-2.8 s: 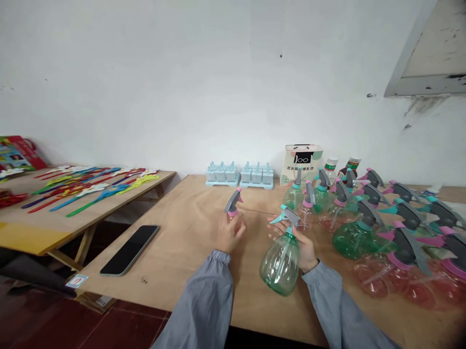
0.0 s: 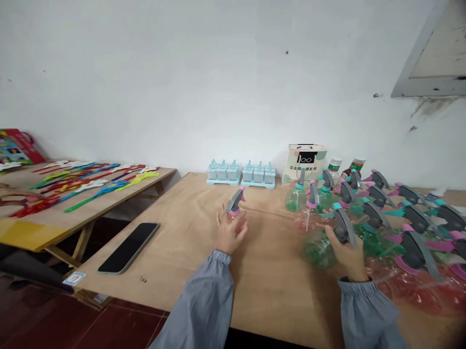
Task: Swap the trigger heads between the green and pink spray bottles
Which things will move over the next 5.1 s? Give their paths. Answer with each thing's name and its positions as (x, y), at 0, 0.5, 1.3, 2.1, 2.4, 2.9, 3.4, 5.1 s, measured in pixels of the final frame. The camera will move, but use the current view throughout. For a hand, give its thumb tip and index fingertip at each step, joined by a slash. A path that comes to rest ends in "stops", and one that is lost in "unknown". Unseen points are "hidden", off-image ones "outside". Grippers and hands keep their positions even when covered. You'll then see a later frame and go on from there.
pink spray bottle: (235, 221) (236, 224) (239, 236) (252, 245) (257, 247) (258, 247) (260, 251) (204, 215)
green spray bottle: (306, 257) (323, 247) stops
left hand: (244, 223)/(245, 213) (237, 224)/(224, 212) (245, 218)/(247, 195) (247, 212)/(251, 210) (252, 218)/(252, 216) (252, 220)/(251, 214) (254, 225)/(255, 217) (209, 212)/(197, 199)

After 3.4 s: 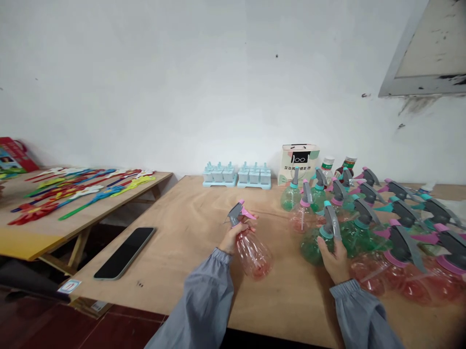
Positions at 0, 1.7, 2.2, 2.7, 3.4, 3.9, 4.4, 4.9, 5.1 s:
pink spray bottle: (252, 250) (199, 217) (197, 191) (198, 189) (201, 185) stops
green spray bottle: (315, 244) (314, 243) (306, 247) (293, 250) (269, 236) (256, 243) (255, 248) (256, 252) (256, 254)
pink spray bottle: (302, 216) (302, 216) (302, 216) (302, 216) (302, 216) (302, 216) (301, 223) (298, 228) (298, 229)
left hand: (249, 225)/(250, 217) (205, 214)/(193, 201) (200, 193)/(189, 186) unknown
right hand: (318, 237)/(319, 230) (317, 236)/(316, 229) (309, 242)/(311, 229) (296, 253)/(296, 232) (272, 251)/(282, 224) (298, 220)/(318, 206) (292, 228)/(309, 214) (289, 236)/(302, 220) (289, 235)/(302, 220)

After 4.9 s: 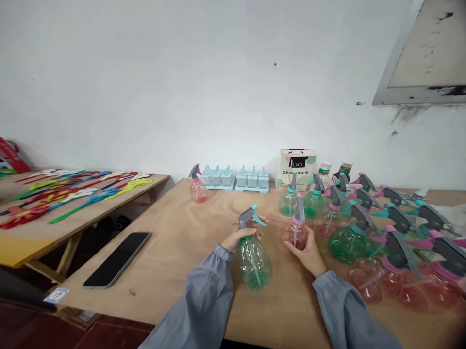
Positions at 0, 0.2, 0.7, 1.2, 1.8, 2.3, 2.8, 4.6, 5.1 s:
green spray bottle: (253, 259) (254, 261) (257, 261) (257, 263) (258, 266) (257, 270) (249, 257) hidden (187, 200)
pink spray bottle: (296, 234) (295, 235) (296, 234) (296, 233) (295, 234) (295, 235) (295, 235) (292, 236) (288, 240)
right hand: (286, 241)/(300, 225) (287, 241)/(300, 225) (287, 242)/(299, 225) (287, 242)/(299, 225) (286, 242)/(298, 225) (287, 242)/(298, 225) (286, 243)/(298, 225) (286, 245)/(295, 226) (280, 249)/(289, 229)

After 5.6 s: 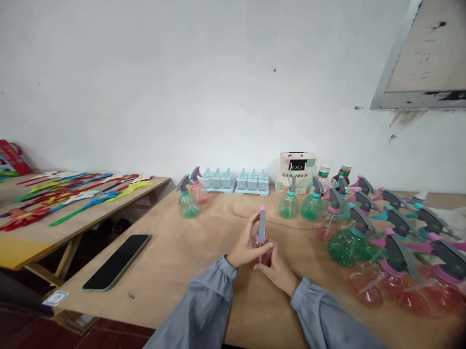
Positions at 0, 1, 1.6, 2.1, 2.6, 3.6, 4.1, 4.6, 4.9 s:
pink spray bottle: (262, 250) (243, 250) (244, 254) (243, 260) (242, 264) (195, 244) (176, 236) (166, 231) (170, 223)
green spray bottle: (289, 204) (287, 204) (286, 232) (286, 235) stops
left hand: (269, 244)/(261, 213) (255, 234)/(252, 215) (245, 228)/(249, 215) (247, 234)/(249, 225) (247, 235)/(250, 230) unknown
right hand: (253, 265)/(263, 239) (279, 208)/(296, 203) (280, 242)/(299, 226) (281, 247)/(299, 231) (280, 246)/(298, 230) stops

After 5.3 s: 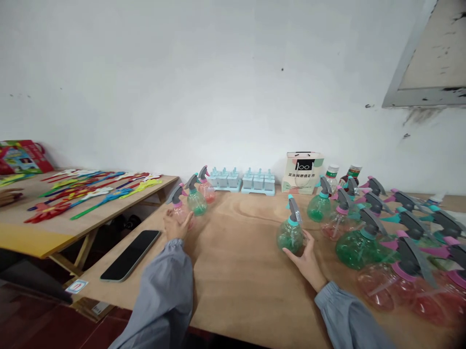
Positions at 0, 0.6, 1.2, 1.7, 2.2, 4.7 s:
green spray bottle: (291, 236) (279, 250) (267, 251) (262, 259) (262, 261) hidden
pink spray bottle: (387, 283) (387, 283) (387, 283) (332, 274) (306, 232) (302, 233)
left hand: (189, 212)/(174, 208) (287, 238)/(274, 209) (267, 221)/(268, 211) (263, 227)/(269, 213) (261, 226)/(267, 224) unknown
right hand: (285, 246)/(302, 230) (269, 266)/(280, 239) unknown

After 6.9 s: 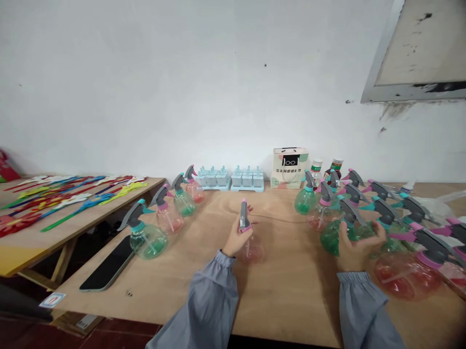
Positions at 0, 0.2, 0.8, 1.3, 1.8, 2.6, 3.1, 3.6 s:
pink spray bottle: (250, 245) (253, 252) (256, 260) (254, 265) (255, 264) (227, 233) (217, 229) (211, 196)
green spray bottle: (337, 236) (336, 239) (290, 233) stops
left hand: (258, 228)/(252, 206) (253, 225)/(256, 209) (250, 228)/(260, 225) (250, 233)/(262, 229) (251, 234)/(256, 231) (235, 216)/(233, 208) (226, 229)/(211, 215) (215, 197)/(207, 190)
right hand: (340, 224)/(380, 221) (332, 224)/(349, 222) (283, 237)/(299, 220) (282, 240)/(297, 222) stops

